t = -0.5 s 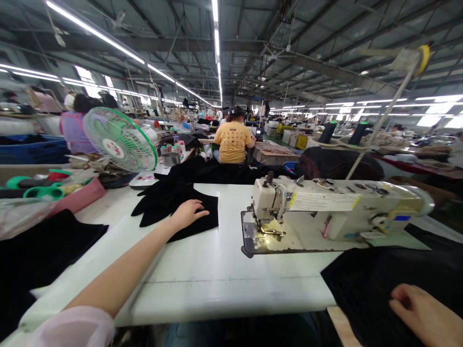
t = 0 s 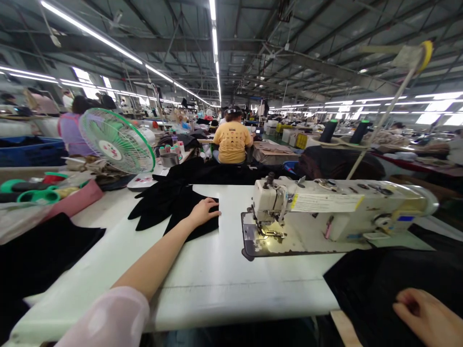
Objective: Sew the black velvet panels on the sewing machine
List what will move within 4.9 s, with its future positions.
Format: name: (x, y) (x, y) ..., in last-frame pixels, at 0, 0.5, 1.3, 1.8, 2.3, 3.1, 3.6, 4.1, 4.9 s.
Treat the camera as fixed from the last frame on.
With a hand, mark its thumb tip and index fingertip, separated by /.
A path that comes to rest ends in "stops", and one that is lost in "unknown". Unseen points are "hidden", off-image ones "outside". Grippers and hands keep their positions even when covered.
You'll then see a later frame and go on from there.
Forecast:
black velvet panel: (405, 284) (405, 284) (405, 284) (419, 285) outside (351, 287) (318, 219) (270, 301) (268, 279)
left hand: (221, 212)/(219, 206) (217, 238)/(220, 210) (220, 213)/(220, 209) (218, 233)/(220, 211) (245, 238)/(257, 220) (278, 219)/(268, 221) unknown

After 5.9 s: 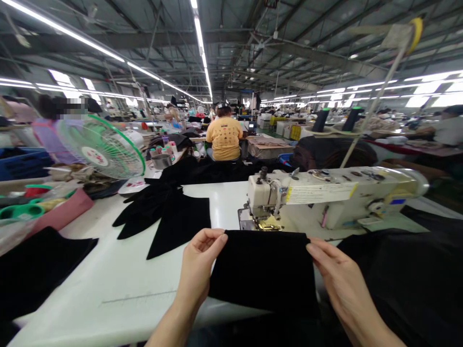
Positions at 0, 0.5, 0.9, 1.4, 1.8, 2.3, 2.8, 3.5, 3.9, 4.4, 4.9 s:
black velvet panel: (262, 270) (264, 266) (238, 264) (233, 284) (235, 272) (234, 267) (234, 253) (230, 212) (225, 210) (208, 236) (217, 242)
left hand: (227, 236)/(222, 237) (229, 240)/(213, 238) (224, 216)/(210, 215) (251, 233)/(250, 233) (253, 224)/(253, 220) (252, 222)/(252, 216) (257, 300)/(273, 294) (250, 233)/(258, 233) (248, 226)/(248, 214) (223, 231)/(220, 223) (208, 229)/(208, 208)
right hand: (307, 246)/(306, 240) (310, 241)/(311, 242) (299, 285)/(298, 275) (284, 313)/(273, 313) (281, 296)/(272, 300) (280, 298)/(270, 299) (280, 295)/(265, 287) (264, 237)/(257, 236) (269, 259)/(260, 249) (259, 265)/(250, 258) (259, 271)/(252, 262)

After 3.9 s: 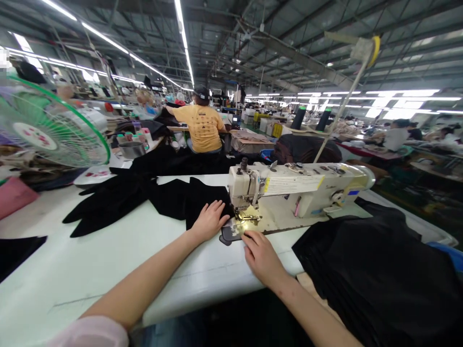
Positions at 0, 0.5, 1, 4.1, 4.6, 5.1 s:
black velvet panel: (206, 202) (187, 229) (196, 235) hidden hidden hidden
fanned stack of black velvet panels: (109, 202) (109, 202) (109, 202) (208, 162) (207, 163) hidden
left hand: (229, 218)/(229, 207) (203, 223)/(201, 216) (188, 222)/(188, 200) (238, 171)/(237, 165) (245, 170)/(244, 168) (227, 175)/(226, 178)
right hand: (248, 248)/(240, 238) (238, 254)/(229, 247) (238, 259)/(232, 252) unknown

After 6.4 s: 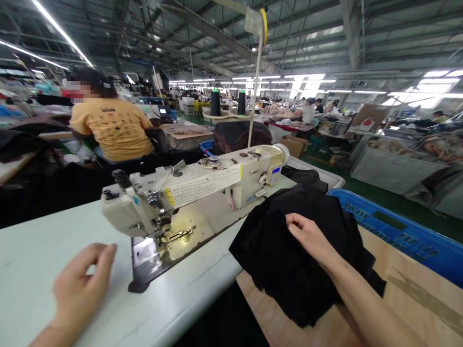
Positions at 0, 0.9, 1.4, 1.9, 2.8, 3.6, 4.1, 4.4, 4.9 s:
black velvet panel: (297, 241) hidden hidden outside outside outside outside outside outside
right hand: (282, 227)/(287, 232) (180, 310)/(185, 291) unknown

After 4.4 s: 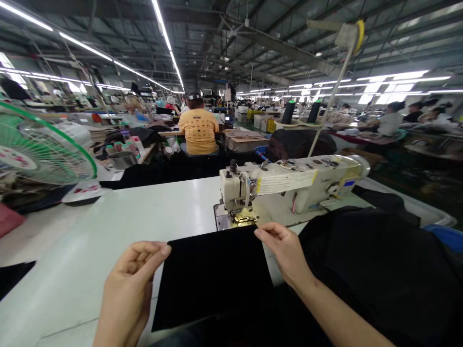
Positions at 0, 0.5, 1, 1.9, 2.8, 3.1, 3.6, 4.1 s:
black velvet panel: (213, 275) (198, 266) (212, 286) (209, 257) (202, 208) (200, 208) (186, 206) (186, 206)
black velvet panel: (376, 260) (376, 260) (376, 260) (376, 260) (376, 260) (376, 260) (354, 252) (281, 274)
left hand: (170, 249)/(155, 252) (174, 224)/(160, 224) (228, 228)/(226, 228) (237, 280)/(246, 276) (226, 223)/(232, 221) (221, 224)/(222, 213) (220, 237)/(228, 232) (247, 232)/(252, 239)
right hand: (255, 230)/(256, 232) (253, 254)/(257, 245) (259, 297)/(249, 305) (259, 290)/(243, 287) (241, 235)/(234, 229) (337, 248)/(335, 240) (354, 250)/(357, 256) (278, 246)/(260, 230)

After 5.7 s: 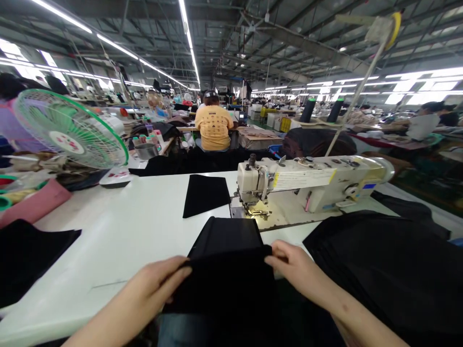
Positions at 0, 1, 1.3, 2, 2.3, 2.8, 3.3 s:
black velvet panel: (228, 270) (229, 252) (228, 255) (231, 245) (232, 241) (231, 238) (241, 232)
left hand: (193, 273)/(183, 284) (210, 230)/(208, 227) (211, 230)/(213, 223) (203, 223)/(201, 221) (206, 226)/(204, 221) (204, 217)/(202, 219) (203, 216)/(190, 219)
right hand: (267, 257)/(270, 265) (261, 231)/(261, 230) (260, 227)/(259, 228) (283, 218)/(283, 214) (285, 216)/(285, 212) (284, 215)/(283, 213) (282, 215)/(281, 213)

